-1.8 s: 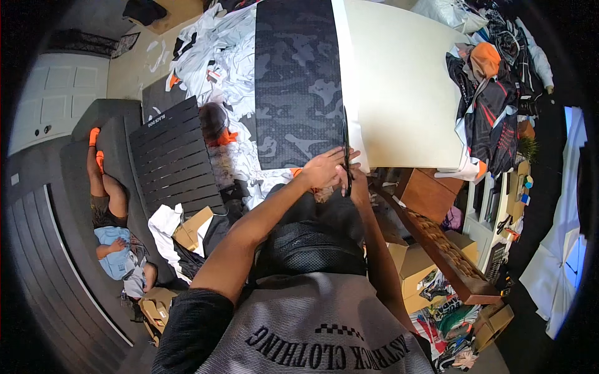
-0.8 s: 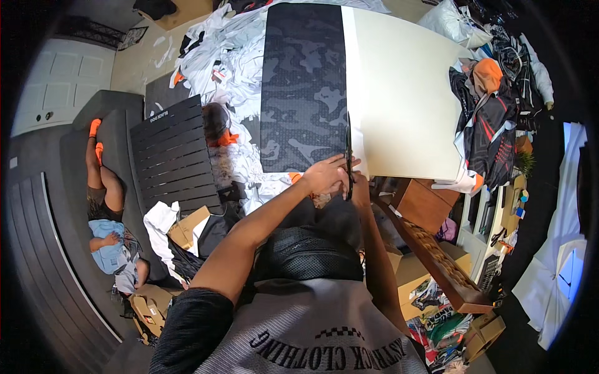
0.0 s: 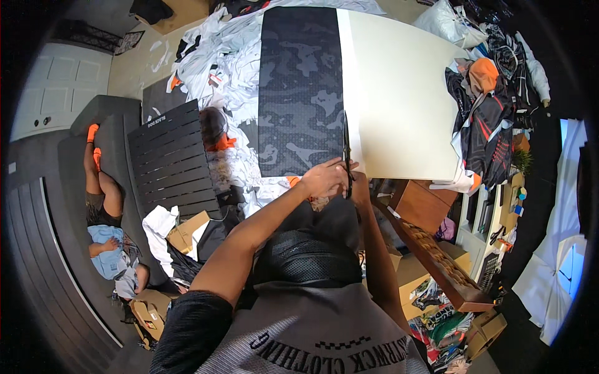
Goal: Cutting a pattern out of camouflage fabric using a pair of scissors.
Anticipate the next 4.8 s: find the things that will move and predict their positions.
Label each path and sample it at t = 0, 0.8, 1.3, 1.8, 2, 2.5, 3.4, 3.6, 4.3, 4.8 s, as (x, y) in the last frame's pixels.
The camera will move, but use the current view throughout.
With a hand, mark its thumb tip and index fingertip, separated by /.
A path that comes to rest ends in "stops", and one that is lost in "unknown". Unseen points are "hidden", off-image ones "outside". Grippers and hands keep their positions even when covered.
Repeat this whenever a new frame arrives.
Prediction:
black tailor scissors: (347, 154) (347, 148) (346, 145) (347, 141) (347, 139) (348, 133) (347, 124) (348, 120) (346, 116) (347, 113)
left hand: (338, 187)/(344, 184) (338, 188)/(340, 183) (338, 188)/(340, 181) (339, 187)/(343, 178) (339, 188)/(343, 178) (339, 188)/(354, 176) stops
right hand: (340, 169)/(344, 187) (339, 162)/(341, 177) (337, 159)/(341, 173) (338, 153)/(342, 168) (340, 150)/(344, 168) (339, 144)/(345, 160) (339, 135)/(346, 155) (340, 132)/(346, 153) (337, 127)/(344, 147) (337, 124)/(345, 143)

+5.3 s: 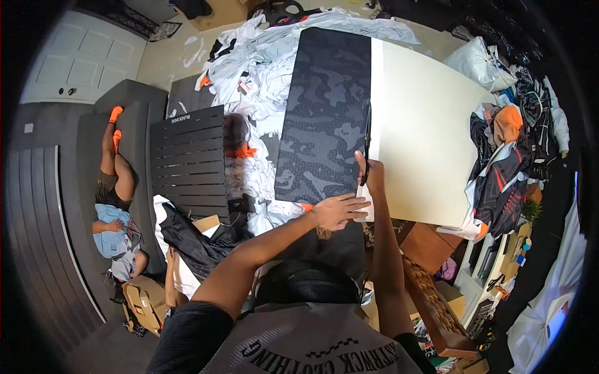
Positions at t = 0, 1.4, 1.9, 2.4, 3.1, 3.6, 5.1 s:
black tailor scissors: (368, 144) (371, 128) (373, 124) (373, 118) (372, 111) (374, 107) (376, 94)
right hand: (357, 155)/(362, 175) (361, 139)/(365, 160) (363, 135)/(366, 156) (361, 131)/(365, 151) (363, 123)/(369, 145) (363, 120)/(369, 141) (361, 107)/(367, 128)

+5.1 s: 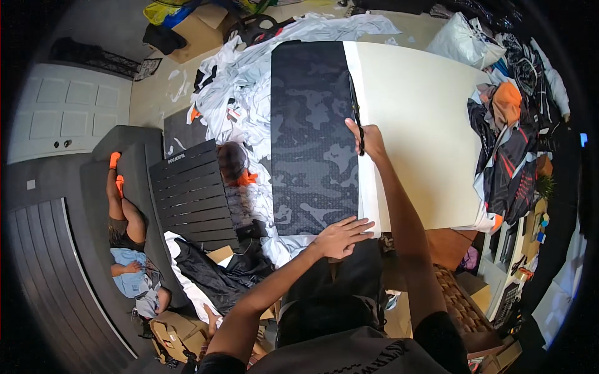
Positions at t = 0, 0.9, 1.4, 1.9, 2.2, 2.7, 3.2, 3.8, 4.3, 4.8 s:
black tailor scissors: (357, 111) (353, 104) (354, 99) (353, 96) (359, 101) (403, 175) stops
right hand: (348, 121)/(359, 142) (345, 112)/(357, 133) (346, 108)/(357, 129) (345, 106)/(356, 126) (351, 119)/(362, 138) (389, 195)/(400, 201) (353, 195)/(357, 174) (354, 190)/(356, 167) (358, 190)/(356, 166) (360, 189)/(357, 165)

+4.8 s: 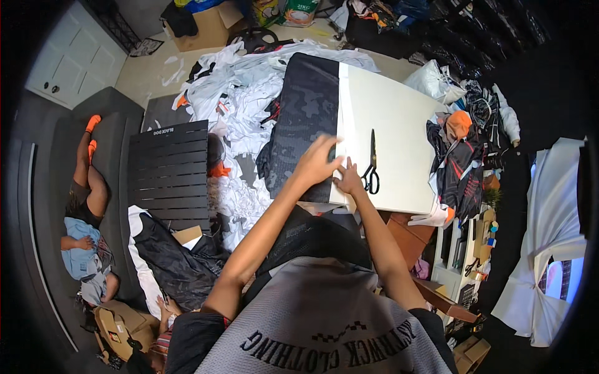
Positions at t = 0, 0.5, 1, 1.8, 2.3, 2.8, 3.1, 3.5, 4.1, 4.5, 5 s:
dark camouflage fabric with white border: (308, 125) (301, 128) (295, 124) (304, 133) (308, 127) stops
left hand: (340, 158)/(342, 142) (316, 188)/(314, 182) (311, 194)/(309, 191) (320, 234)/(319, 230) (317, 220)/(316, 214) (303, 185)/(301, 166) (301, 187)/(301, 165) (294, 190)/(294, 166) (304, 191)/(307, 160) (308, 186)/(311, 158) (328, 111)/(328, 97)
right hand: (332, 179)/(332, 159) (338, 170)/(337, 160) (336, 70)/(335, 70) (356, 114)/(353, 104) (330, 144)/(332, 126) (339, 158)/(341, 140) (336, 162)/(340, 143) (348, 151)/(351, 138) (360, 196)/(369, 184) (357, 191)/(367, 183) (357, 187)/(365, 185)

